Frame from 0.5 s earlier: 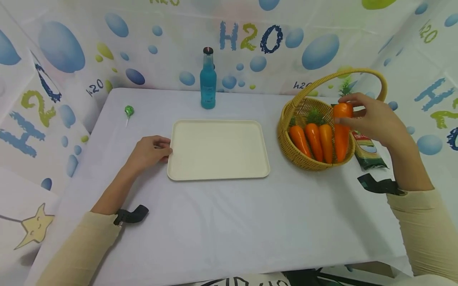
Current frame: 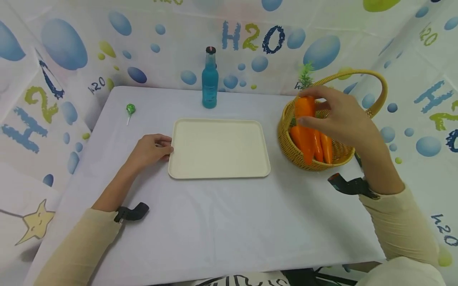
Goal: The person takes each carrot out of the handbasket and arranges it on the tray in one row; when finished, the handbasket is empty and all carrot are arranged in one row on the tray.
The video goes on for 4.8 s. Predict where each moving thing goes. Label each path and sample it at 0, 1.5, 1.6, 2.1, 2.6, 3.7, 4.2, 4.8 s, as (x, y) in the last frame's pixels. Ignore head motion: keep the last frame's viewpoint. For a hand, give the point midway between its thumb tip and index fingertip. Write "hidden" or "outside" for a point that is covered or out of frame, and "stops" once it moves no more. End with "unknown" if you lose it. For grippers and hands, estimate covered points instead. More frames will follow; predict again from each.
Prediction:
orange toy carrot: (306, 130) (184, 144) (184, 144) (180, 145) stops
light orange toy carrot: (326, 145) (326, 145) (326, 145) (326, 145) (326, 145) (331, 137) (360, 122) (267, 109)
right hand: (293, 108) (174, 127) (173, 127) (204, 115) (299, 115) (322, 123) (354, 97) (258, 89)

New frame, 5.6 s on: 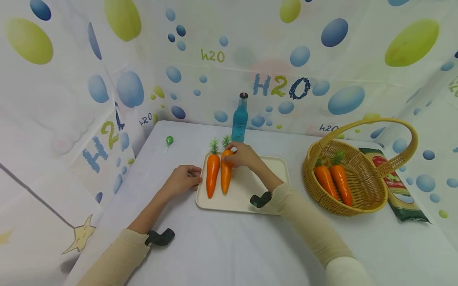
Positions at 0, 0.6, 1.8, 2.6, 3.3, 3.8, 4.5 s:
orange toy carrot: (341, 184) (341, 184) (342, 182) (353, 173) (348, 183) (283, 175) (240, 173)
right hand: (219, 156) (217, 156) (332, 164) (340, 158) (333, 162) (272, 158) (232, 158)

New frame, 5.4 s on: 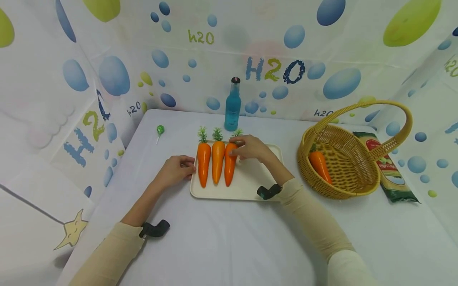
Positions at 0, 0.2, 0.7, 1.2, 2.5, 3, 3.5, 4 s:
orange toy carrot: (320, 167) (320, 167) (320, 167) (320, 167) (341, 159) (341, 168) (283, 157) (249, 161)
right hand: (225, 147) (235, 142) (297, 137) (317, 141) (327, 140) (325, 143) (269, 138) (241, 144)

